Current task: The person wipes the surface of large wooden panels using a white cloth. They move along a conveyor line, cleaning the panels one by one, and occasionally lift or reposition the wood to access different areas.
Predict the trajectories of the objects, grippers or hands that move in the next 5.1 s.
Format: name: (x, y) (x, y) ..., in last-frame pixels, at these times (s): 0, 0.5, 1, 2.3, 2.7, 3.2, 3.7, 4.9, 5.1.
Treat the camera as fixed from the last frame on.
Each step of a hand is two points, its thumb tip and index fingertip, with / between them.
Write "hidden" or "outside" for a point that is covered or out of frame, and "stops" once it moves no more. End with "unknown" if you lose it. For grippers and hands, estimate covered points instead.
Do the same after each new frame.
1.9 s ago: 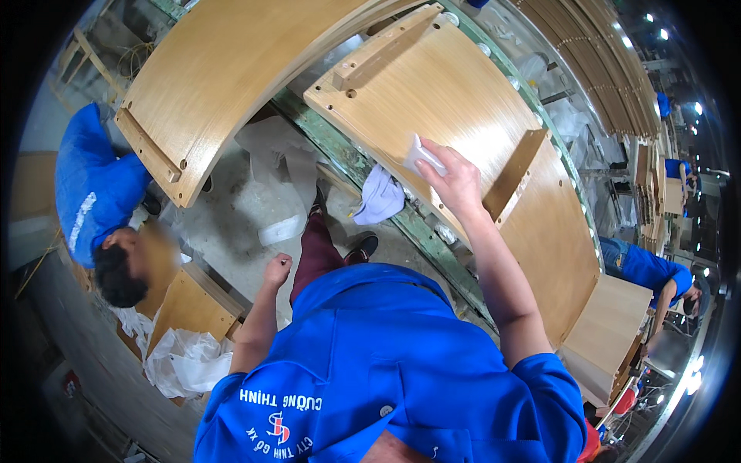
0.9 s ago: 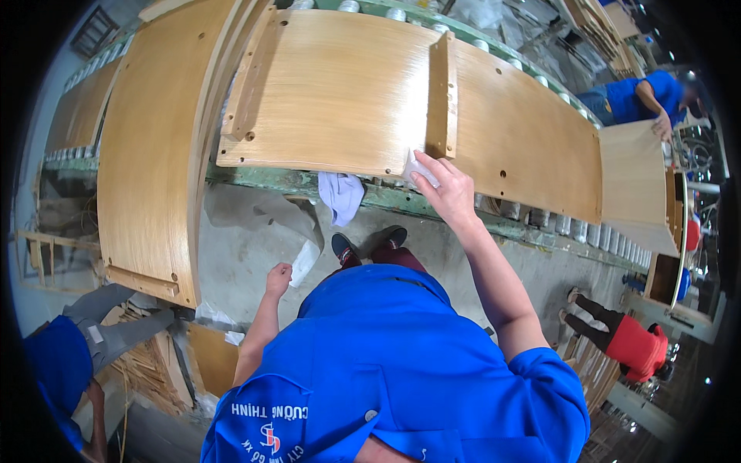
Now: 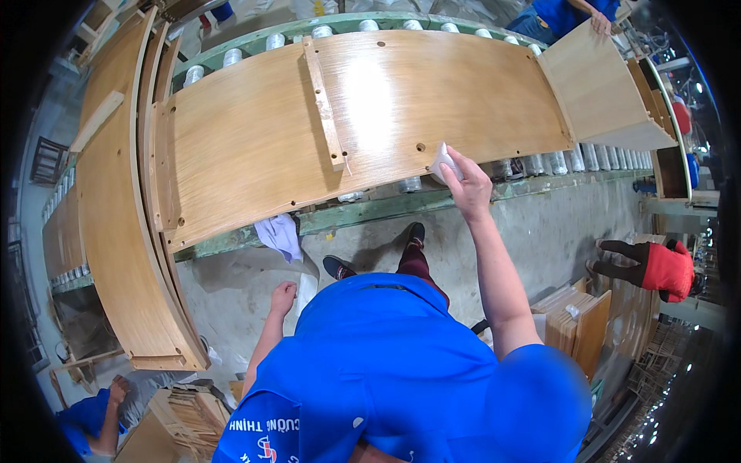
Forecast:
small white glue pouch: (445, 164) (473, 159) (532, 153) (575, 150) (571, 153) (445, 89) (351, 176) (268, 141) (269, 141)
left hand: (296, 283)/(297, 283) (303, 281)/(303, 283) (340, 257)/(337, 259) (383, 245)/(377, 249) (347, 278)/(339, 278) (114, 350)/(104, 347) unknown
right hand: (445, 166)/(451, 148) (474, 159)/(480, 145) (534, 153)/(538, 144) (578, 148)/(582, 143) (582, 149)/(577, 142) (455, 95)/(432, 78) (355, 175)/(321, 161) (272, 140)/(260, 150) (274, 134)/(262, 148)

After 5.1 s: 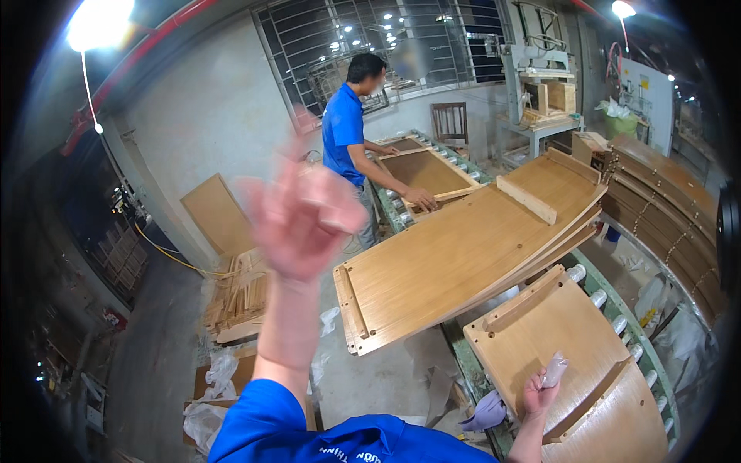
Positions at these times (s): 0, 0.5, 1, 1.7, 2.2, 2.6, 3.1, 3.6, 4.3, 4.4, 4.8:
small white glue pouch: (555, 369) (557, 366) (564, 370) outside (460, 458) (462, 450) (444, 444) (436, 445) (436, 431) (445, 428) (496, 450)
large translucent foam wrapping sheet: (438, 388) (438, 388) (438, 388) (433, 347) (434, 354) (434, 359) (424, 349) (424, 349) hidden hidden hidden
small white foam strip: (411, 420) (411, 420) (411, 420) (411, 420) (383, 400) (360, 383) (332, 359) hidden hidden hidden hidden
cardboard box of white foam scraps: hidden hidden (465, 404) (465, 404) (443, 361) (431, 375) (413, 376) stops
left hand: (254, 178)/(312, 124) (376, 407)/(385, 395) (361, 418)/(363, 405) (409, 358)/(425, 355) (461, 350)/(457, 344) (443, 374)/(441, 372) (336, 332)/(332, 330) (427, 341)/(424, 328) (361, 368)/(368, 367) (344, 386)/(350, 386) (326, 412)/(337, 412)
right hand: (559, 370)/(549, 368) (564, 366)/(553, 361) (569, 372)/(561, 358) outside/(453, 454) (470, 457)/(457, 450) (469, 449)/(455, 449) (452, 444)/(437, 437) (445, 444)/(430, 446) (451, 425)/(427, 426) (463, 427)/(436, 427) (517, 446)/(492, 432)

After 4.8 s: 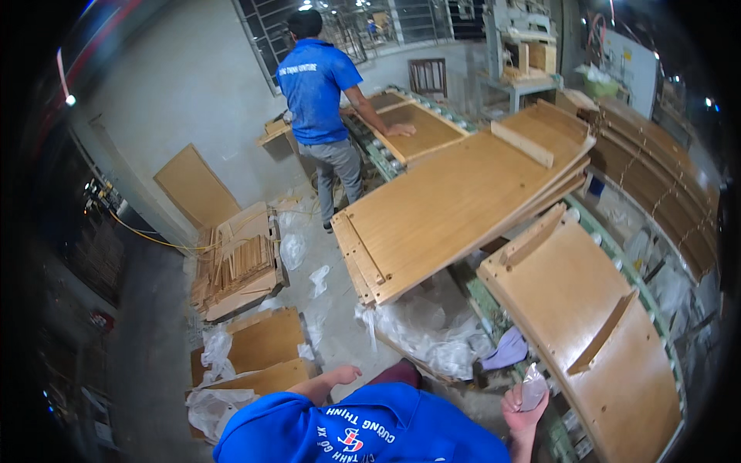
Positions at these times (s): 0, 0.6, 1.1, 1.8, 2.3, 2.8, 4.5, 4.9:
small white glue pouch: (531, 388) (524, 250) (520, 211) (527, 300) outside outside hidden hidden
left hand: (356, 377)/(365, 376) (375, 326)/(383, 326) (450, 223)/(487, 255) (458, 289)/(493, 342) (468, 437)/(464, 444) (516, 447)/outside unknown
right hand: (548, 383)/(527, 371) (533, 251)/(516, 229) (523, 212)/(519, 189) (549, 307)/(537, 266) outside outside unknown

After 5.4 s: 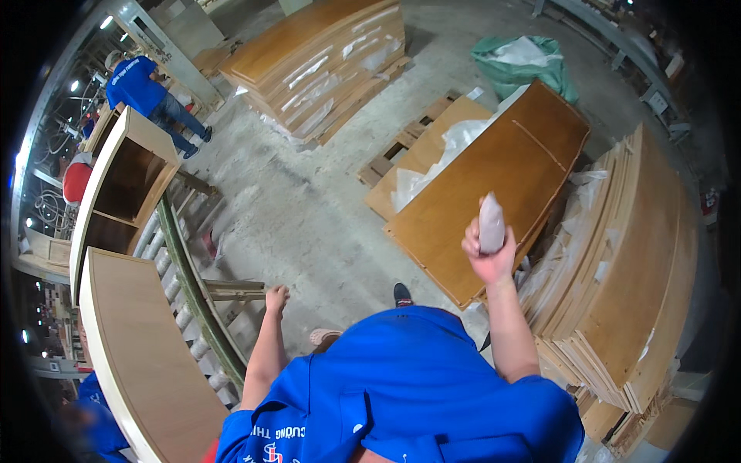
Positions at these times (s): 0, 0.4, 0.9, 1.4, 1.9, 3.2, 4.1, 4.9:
small white glue pouch: (491, 225) (377, 125) (353, 78) (316, 23) (273, 38) (259, 75) (250, 68) (246, 65)
left hand: (287, 281)/(291, 285) (273, 302)/(277, 307) (245, 187)/(247, 191) (261, 130)/(265, 133) (251, 88)/(244, 93) (302, 57)/(297, 51) stops
right hand: (499, 219)/(478, 199) (386, 117)/(366, 107) (361, 73)/(345, 70) (320, 20)/(309, 21) (273, 32)/(270, 39) (261, 75)/(256, 76) (249, 69)/(248, 67) (244, 66)/(244, 64)

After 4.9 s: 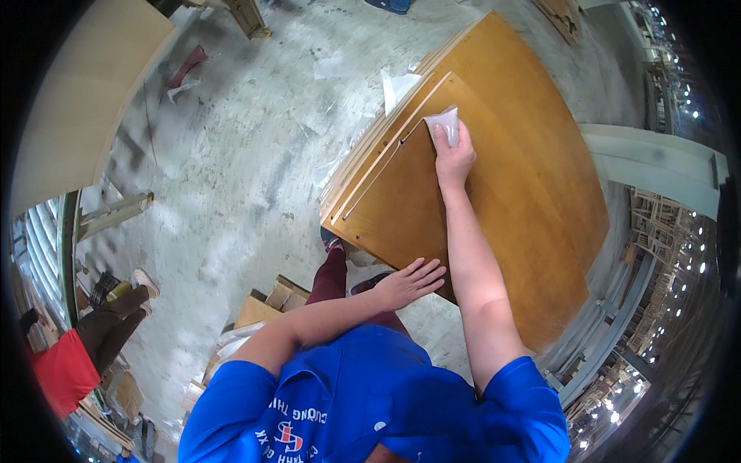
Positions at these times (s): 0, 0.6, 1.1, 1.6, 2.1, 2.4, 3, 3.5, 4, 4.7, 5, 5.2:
small white glue pouch: (445, 126) (470, 91) (421, 160) (360, 204) (378, 218) (376, 217) (423, 254) (445, 275) (457, 284) (457, 287) (468, 297) (480, 311)
left hand: (421, 290)/(444, 278) (419, 292)/(444, 280) (391, 299)/(407, 285) (327, 351)/(321, 347) (310, 340)/(307, 334) (304, 339)/(302, 335) (290, 325)/(288, 320) (296, 322)/(293, 315) (298, 323)/(295, 315) (304, 320)/(301, 312) (313, 319)/(309, 311) (323, 317)/(319, 309)
right hand: (438, 126)/(452, 117) (465, 87)/(479, 85) (422, 158)/(422, 147) (354, 219)/(362, 188) (372, 231)/(382, 204) (372, 229)/(382, 205) (416, 262)/(426, 245) (439, 282)/(450, 266) (451, 289)/(462, 277) (451, 292)/(463, 280) (462, 302)/(473, 291) (476, 313)/(487, 305)

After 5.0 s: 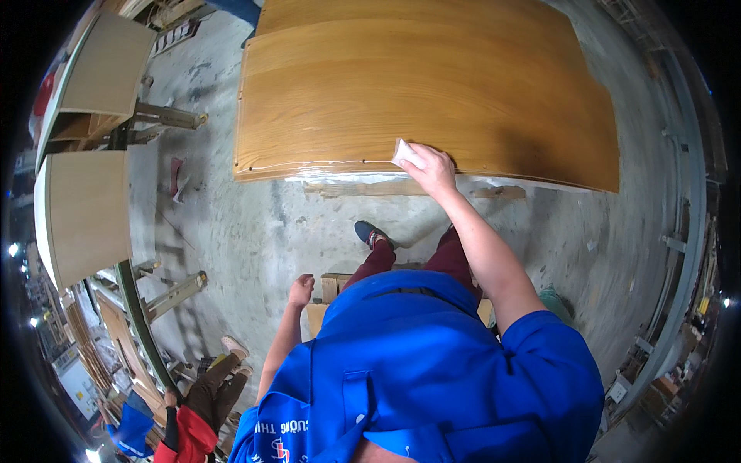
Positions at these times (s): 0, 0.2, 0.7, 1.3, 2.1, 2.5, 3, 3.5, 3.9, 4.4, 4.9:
small white glue pouch: (408, 154) (441, 161) (498, 169) (528, 173) (568, 187) (589, 190) (612, 199) (613, 198) (625, 164) (613, 96) (610, 96)
left hand: (314, 275)/(314, 272) (320, 268)/(320, 265) (339, 247)/(336, 243) (401, 205)/(406, 198) (456, 140)/(439, 105) (463, 132)/(431, 100) (457, 131)/(425, 98) (453, 131)/(422, 98) (450, 136)/(421, 103) unknown
right hand: (402, 162)/(409, 145) (437, 165)/(445, 150) (493, 173)/(501, 161) (524, 177)/(532, 168) (566, 187)/(572, 183) (587, 189)/(592, 187) (611, 196)/(615, 198) (613, 196)/(616, 197) (629, 162)/(624, 160) (611, 93)/(616, 93) (608, 95)/(612, 95)

